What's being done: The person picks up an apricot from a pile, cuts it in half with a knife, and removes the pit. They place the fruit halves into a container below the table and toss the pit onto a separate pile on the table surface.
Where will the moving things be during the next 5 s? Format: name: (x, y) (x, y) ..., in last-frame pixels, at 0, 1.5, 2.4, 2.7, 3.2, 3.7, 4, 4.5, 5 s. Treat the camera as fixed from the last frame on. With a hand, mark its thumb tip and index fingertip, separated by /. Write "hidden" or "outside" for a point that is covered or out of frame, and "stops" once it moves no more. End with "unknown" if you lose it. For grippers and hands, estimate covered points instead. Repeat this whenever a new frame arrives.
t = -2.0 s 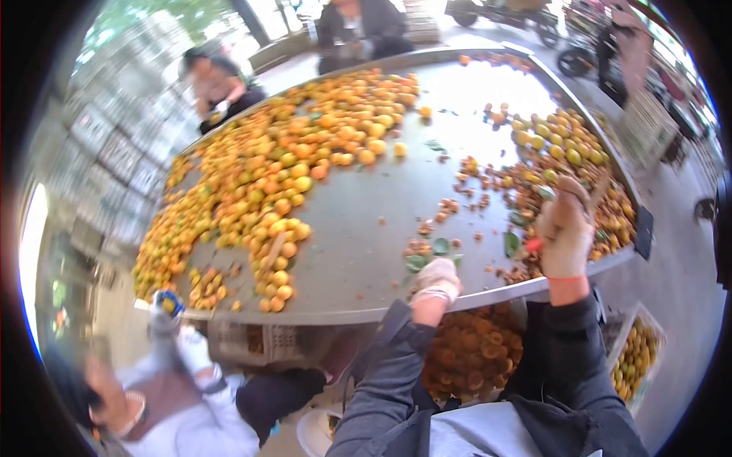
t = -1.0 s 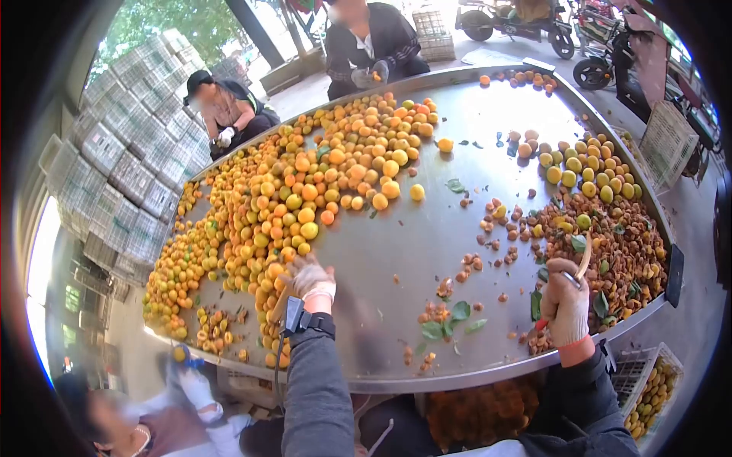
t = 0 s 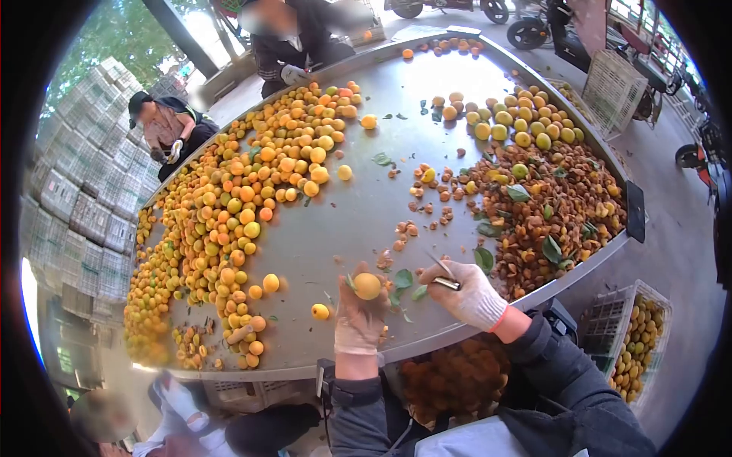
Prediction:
curved knife with red handle: (446, 275) (392, 310) (398, 319) (407, 309) (386, 312) (409, 320) (401, 300) (363, 293) (417, 257)
yellow-orange apricot: (366, 286) (371, 300) (367, 310) (381, 296) (357, 303) (369, 299) (372, 310) (333, 305) (343, 305)
left hand: (342, 280)/(366, 265) (387, 303)/(370, 281) (383, 321)/(370, 287) (392, 304)/(377, 272) (371, 305)/(360, 282) (377, 302)/(363, 281) (395, 312)/(367, 286) (334, 309)/(327, 290) (324, 299)/(338, 278)
right hand: (430, 286)/(423, 279) (384, 317)/(380, 310) (387, 343)/(383, 344) (393, 318)/(393, 313) (384, 331)/(378, 331) (401, 337)/(399, 343) (373, 311)/(379, 292) (346, 307)/(339, 302) (385, 265)/(375, 259)

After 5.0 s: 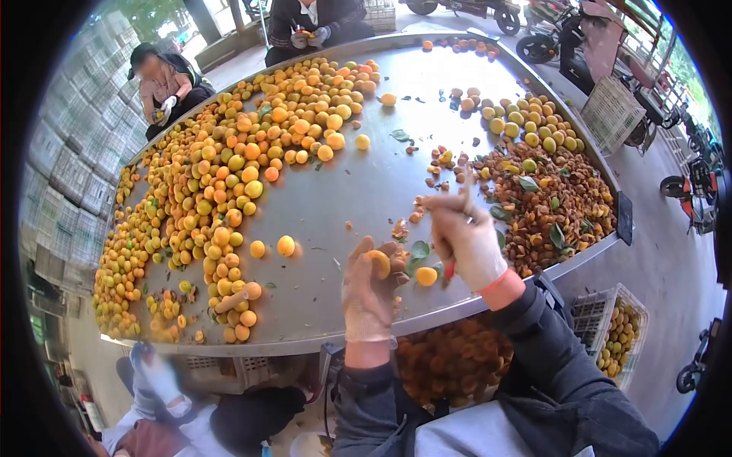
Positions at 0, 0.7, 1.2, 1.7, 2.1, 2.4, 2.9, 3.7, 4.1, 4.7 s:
curved knife with red handle: (463, 217) (409, 226) (448, 202) (434, 207) (433, 218) (405, 249) (484, 226) (505, 217) (461, 246) (446, 278)
yellow-orange apricot: (377, 264) (383, 269) (387, 273) (394, 277) (396, 281) (381, 253) hidden hidden hidden hidden
yellow-orange apricot: (372, 281) (372, 281) (372, 281) (372, 281) (372, 281) (372, 281) (372, 281) (376, 280) (429, 258) (409, 258)
left hand: (360, 255)/(371, 236) (376, 256)/(386, 250) (363, 253)/(379, 246) (370, 256)/(387, 250) (370, 258)/(391, 247) (355, 250)/(366, 230) (442, 279)/(432, 271) (386, 283)/(370, 269) (437, 264)/(429, 238) (390, 254)/(414, 245)
right hand: (432, 223)/(420, 217) (378, 236)/(363, 231) (419, 190)/(415, 175) (399, 212)/(390, 201) (419, 201)/(415, 185) (392, 244)/(386, 233) (467, 234)/(469, 212) (487, 220)/(484, 208) (450, 261)/(445, 252) (442, 288)/(431, 280)

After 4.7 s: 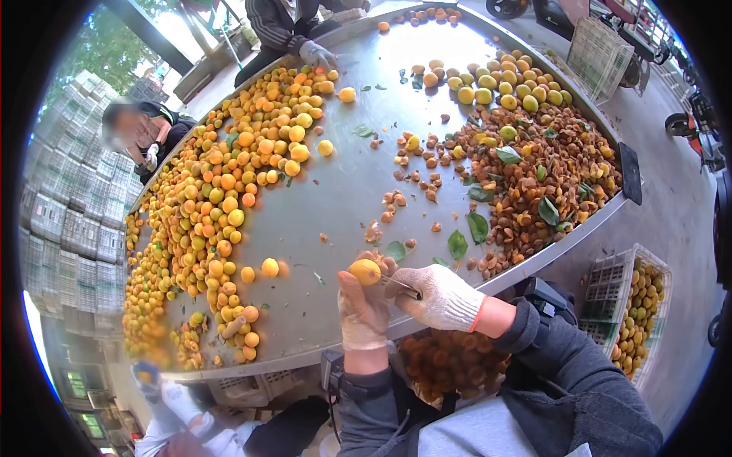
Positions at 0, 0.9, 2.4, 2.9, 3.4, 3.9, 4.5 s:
curved knife with red handle: (406, 288) (408, 293) (488, 213) (473, 211) (452, 225) (444, 231) (435, 236)
yellow-orange apricot: (365, 272) (384, 283) (395, 282) (424, 280) (383, 263) (389, 283) hidden
left hand: (336, 276)/(369, 258) (400, 290)/(382, 268) (372, 268)/(394, 253) (402, 260)/(413, 246) (368, 256)/(375, 241) (381, 271)/(389, 257) (412, 300)/(395, 293)
right hand: (401, 300)/(391, 292) (403, 297)/(392, 289) (451, 205)/(445, 187) (438, 217)/(432, 206) (429, 212)/(423, 200) (407, 285)/(399, 275) (418, 245)/(414, 226)

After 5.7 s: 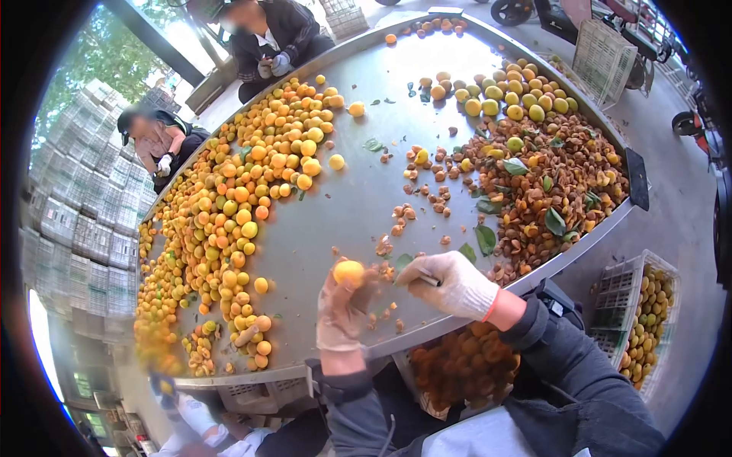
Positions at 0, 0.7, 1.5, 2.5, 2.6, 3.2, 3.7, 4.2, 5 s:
curved knife with red handle: (426, 278) (417, 295) (430, 258) (427, 276) (441, 307) (523, 231) (496, 229) (498, 217) (410, 283)
yellow-orange apricot: (349, 274) (391, 284) (412, 276) (389, 273) (375, 272) (447, 273) (435, 279) (414, 277) (398, 269)
left hand: (349, 280)/(347, 258) (412, 292)/(386, 263) (417, 285)/(400, 258) (388, 280)/(383, 263) (373, 280)/(369, 263) (448, 280)/(435, 255) (429, 271)/(422, 257) (390, 268)/(403, 255) (383, 274)/(386, 257)
right hand: (415, 286)/(404, 280) (418, 295)/(409, 293) (411, 284)/(406, 261) (418, 290)/(420, 274) (434, 324)/(429, 310) (482, 220)/(479, 208) (458, 229)/(452, 221) (478, 203)/(475, 194) (416, 286)/(408, 276)

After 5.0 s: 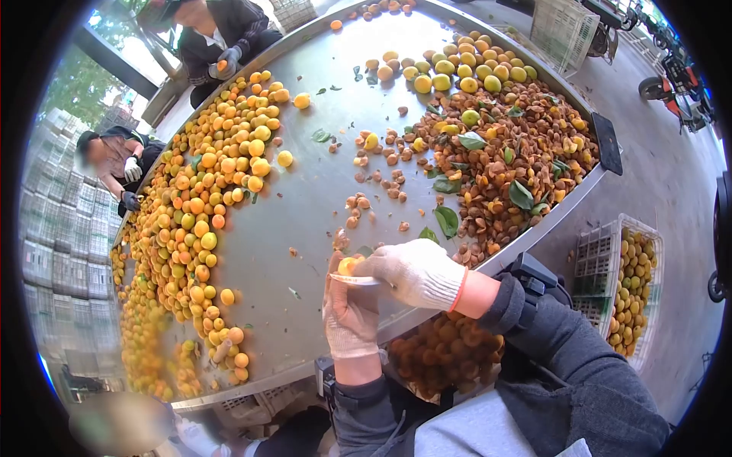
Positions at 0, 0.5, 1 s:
curved knife with red handle: (366, 280) (423, 206) (392, 231)
small yellow-orange apricot: (226, 297) (226, 297) (240, 287)
left hand: (337, 273)/(341, 254) (344, 294)/(348, 271) (246, 289)/(229, 281)
right hand: (373, 283)/(363, 273) (396, 222)/(391, 219) (372, 245)/(363, 242)

